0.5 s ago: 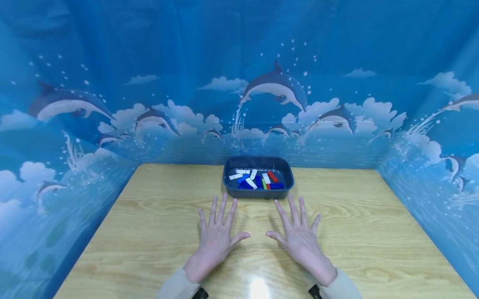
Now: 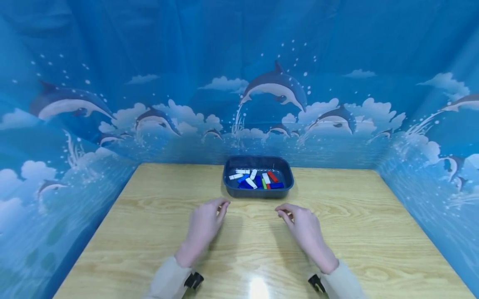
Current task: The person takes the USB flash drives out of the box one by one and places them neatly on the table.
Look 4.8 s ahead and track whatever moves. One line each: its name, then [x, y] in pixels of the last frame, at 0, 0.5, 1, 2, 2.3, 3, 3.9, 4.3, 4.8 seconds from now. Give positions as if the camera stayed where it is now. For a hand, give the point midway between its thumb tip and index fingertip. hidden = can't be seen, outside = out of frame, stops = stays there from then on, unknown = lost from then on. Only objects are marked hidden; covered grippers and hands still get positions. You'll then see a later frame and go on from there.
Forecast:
dark plastic box: [258, 177] [258, 177] [258, 177] [258, 179] [257, 181] [257, 187] [257, 196] [257, 200] [257, 203]
left hand: [227, 203] [224, 181] [226, 178] [225, 181] [225, 183] [224, 190] [223, 200] [222, 205] [221, 209]
right hand: [277, 210] [287, 182] [288, 179] [288, 181] [289, 184] [289, 191] [291, 200] [292, 205] [292, 208]

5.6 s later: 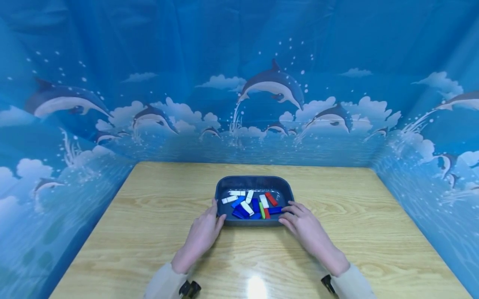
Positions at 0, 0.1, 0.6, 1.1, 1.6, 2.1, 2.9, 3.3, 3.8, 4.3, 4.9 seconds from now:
dark blue USB flash drive: [242, 211] [242, 211] [242, 211] [242, 211] [242, 211] [242, 209] [247, 202] [246, 199] [234, 207] [219, 237] [207, 247]
left hand: [219, 207] [219, 207] [219, 206] [230, 190] [239, 195] [242, 211] [248, 204] [246, 198] [234, 206] [218, 235] [206, 245]

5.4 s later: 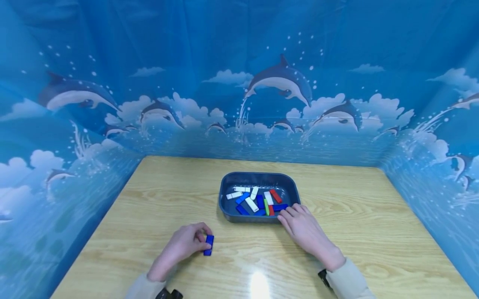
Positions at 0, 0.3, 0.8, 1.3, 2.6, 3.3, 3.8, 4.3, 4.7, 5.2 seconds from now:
dark blue USB flash drive: [242, 210] [242, 210] [242, 210] [242, 210] [247, 208] [247, 200] [240, 199] [228, 218] [219, 230] [218, 239]
left hand: [210, 242] [209, 237] [218, 215] [238, 200] [245, 208] [247, 201] [241, 196] [229, 213] [220, 226] [220, 235]

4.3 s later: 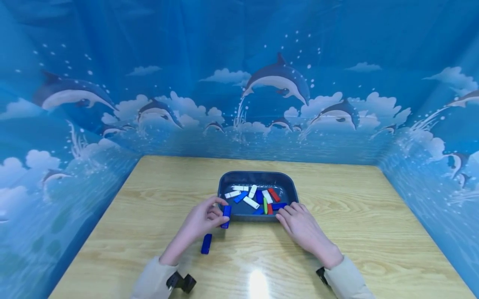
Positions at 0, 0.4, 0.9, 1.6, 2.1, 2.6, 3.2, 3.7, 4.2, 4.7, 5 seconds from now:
dark blue USB flash drive: [226, 217] [217, 229] [216, 238] [214, 245] stops
white USB flash drive: [233, 194] [233, 194] [233, 194] [233, 194] [233, 194] [233, 194] hidden hidden hidden [242, 198] [244, 196]
left hand: [227, 213] [218, 226] [219, 234] [216, 235] [210, 213] [225, 190] [239, 190] [234, 193] [237, 197] [239, 203] [246, 199]

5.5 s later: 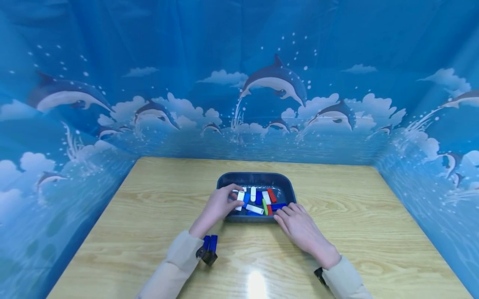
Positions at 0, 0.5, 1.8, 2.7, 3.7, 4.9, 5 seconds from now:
white USB flash drive: [240, 200] [232, 211] [221, 243] stops
left hand: [243, 197] [235, 207] [225, 240] [221, 204] [241, 190] [236, 192] [237, 193]

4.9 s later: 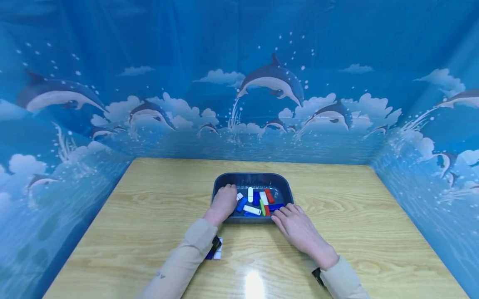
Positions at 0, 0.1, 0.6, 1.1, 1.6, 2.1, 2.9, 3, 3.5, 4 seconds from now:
white USB flash drive: [239, 196] [239, 196] [239, 195] [238, 194] [239, 210] [234, 238] [229, 245] [228, 247] stops
left hand: [234, 193] [234, 194] [241, 194] [240, 192] [242, 205] [237, 234] [232, 242] [231, 243] [226, 226] [231, 201]

